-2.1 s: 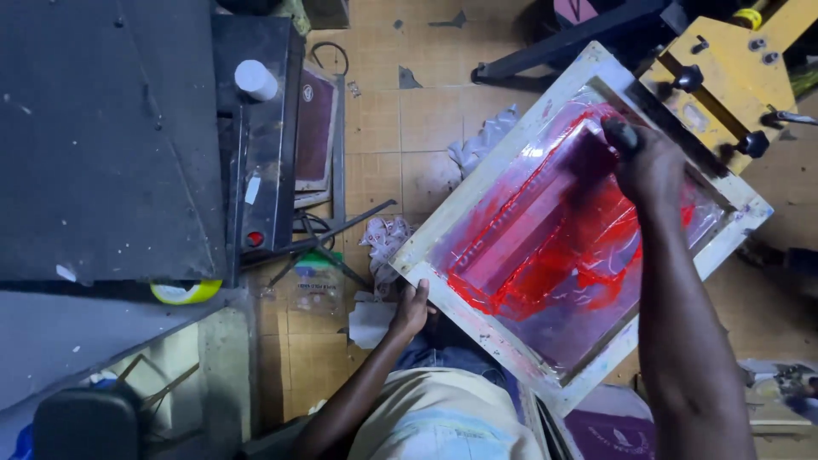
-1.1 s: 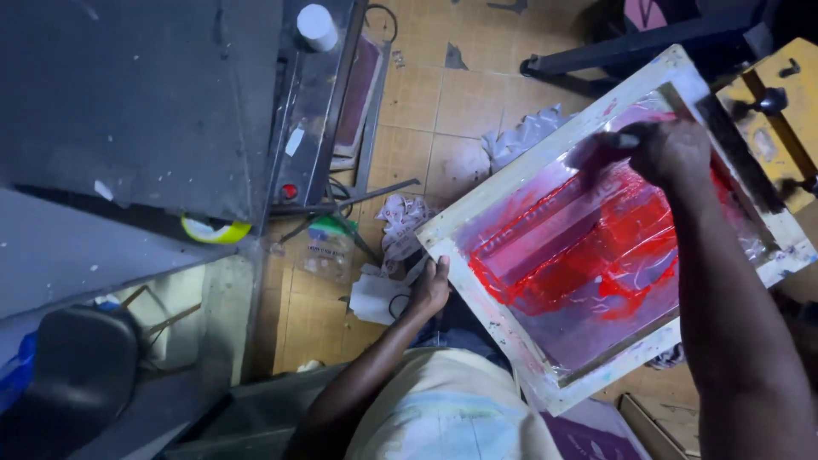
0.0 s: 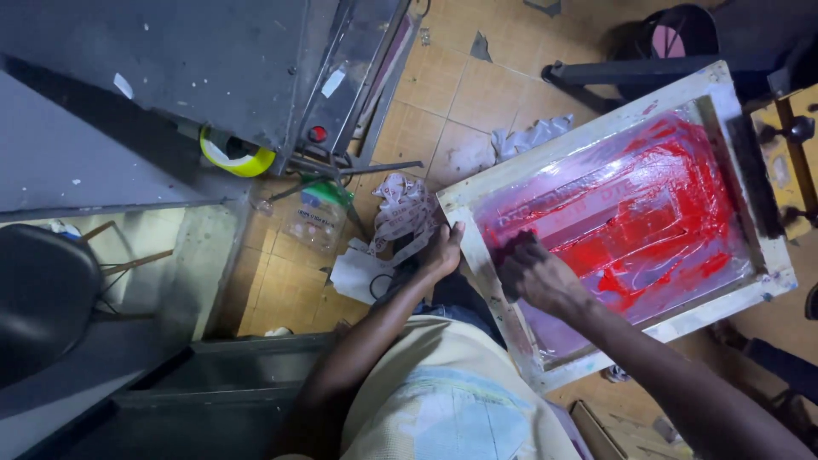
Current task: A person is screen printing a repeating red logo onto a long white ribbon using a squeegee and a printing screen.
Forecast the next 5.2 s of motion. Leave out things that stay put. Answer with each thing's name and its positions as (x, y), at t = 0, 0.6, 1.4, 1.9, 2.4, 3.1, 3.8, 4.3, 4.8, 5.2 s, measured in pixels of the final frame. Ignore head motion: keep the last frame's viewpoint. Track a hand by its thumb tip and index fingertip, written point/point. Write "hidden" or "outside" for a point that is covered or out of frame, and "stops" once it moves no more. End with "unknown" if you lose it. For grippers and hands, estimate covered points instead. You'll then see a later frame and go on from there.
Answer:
squeegee with red ink: (516, 262) (669, 225) (703, 163) (589, 207) (550, 251) (634, 189) (541, 257) (730, 195) (766, 186) (766, 186)
wooden-framed printing screen: (619, 225) (618, 234) (635, 242) (639, 234) (634, 232) (634, 240) (628, 243) (620, 228) (620, 230) (631, 234)
left hand: (463, 221)/(455, 235) (461, 228)/(453, 237) (464, 241)/(461, 246) (464, 234)/(457, 244) (458, 242)/(459, 250) (462, 247)/(463, 245) (459, 240)/(452, 239) (452, 235)/(451, 240) (461, 248)/(455, 255) (464, 244)/(468, 254)
right hand: (515, 279)/(517, 278) (678, 230)/(682, 223) (704, 181)/(719, 177) (589, 234)/(601, 202) (562, 273)/(572, 267) (639, 210)/(648, 184) (544, 284)/(562, 269) (731, 210)/(751, 199) (666, 280)/(671, 272) (538, 321)/(540, 314)

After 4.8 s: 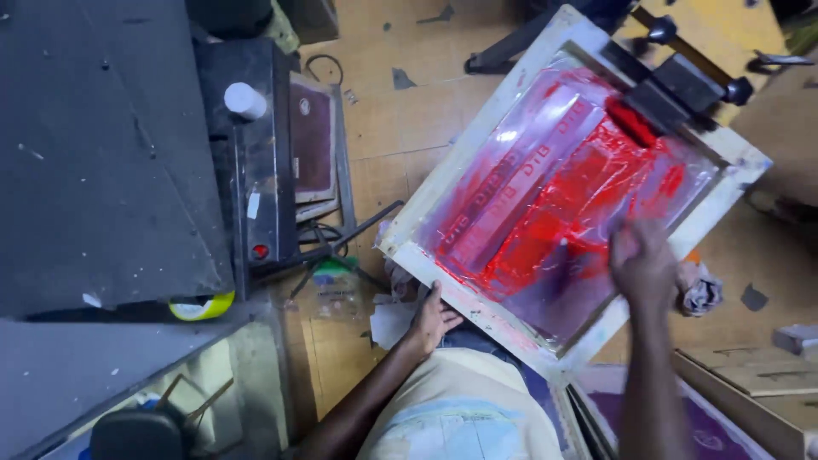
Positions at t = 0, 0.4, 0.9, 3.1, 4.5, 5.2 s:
wooden-framed printing screen: (573, 194) (568, 203) (565, 215) hidden hidden hidden
long white ribbon with red logos: hidden hidden hidden (522, 171) (494, 158) (480, 180)
left hand: (433, 282)/(440, 286) (433, 279)/(449, 280) (436, 281)/(454, 283) (485, 265)/(483, 267) (472, 204)/(474, 207) (425, 274)/(416, 278)
right hand: (620, 232)/(621, 223) (508, 332)/(507, 324) (501, 335)/(501, 326) unknown

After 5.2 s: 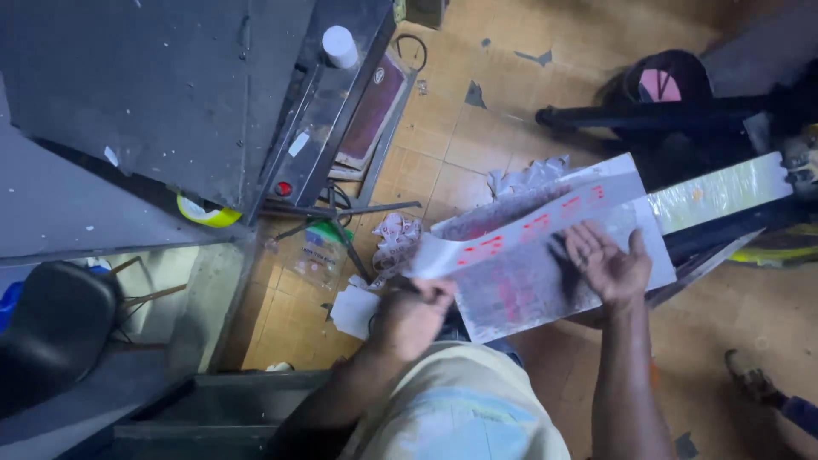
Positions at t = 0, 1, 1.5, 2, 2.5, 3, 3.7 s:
long white ribbon with red logos: (527, 226) (473, 240) (467, 240) (468, 237) (473, 232) (474, 232) (482, 230)
left hand: (434, 285)/(423, 285) (286, 317)/(292, 313) (271, 312)/(269, 306) (272, 307)/(281, 306) (281, 310)/(287, 309) (285, 312)/(284, 305) (315, 297)/(315, 294)
right hand: (640, 229)/(589, 223) (639, 179)/(651, 188) (641, 174)/(657, 185) (639, 175)/(654, 185) (638, 171)/(655, 184) (639, 172)/(655, 184) (592, 196)/(611, 190)

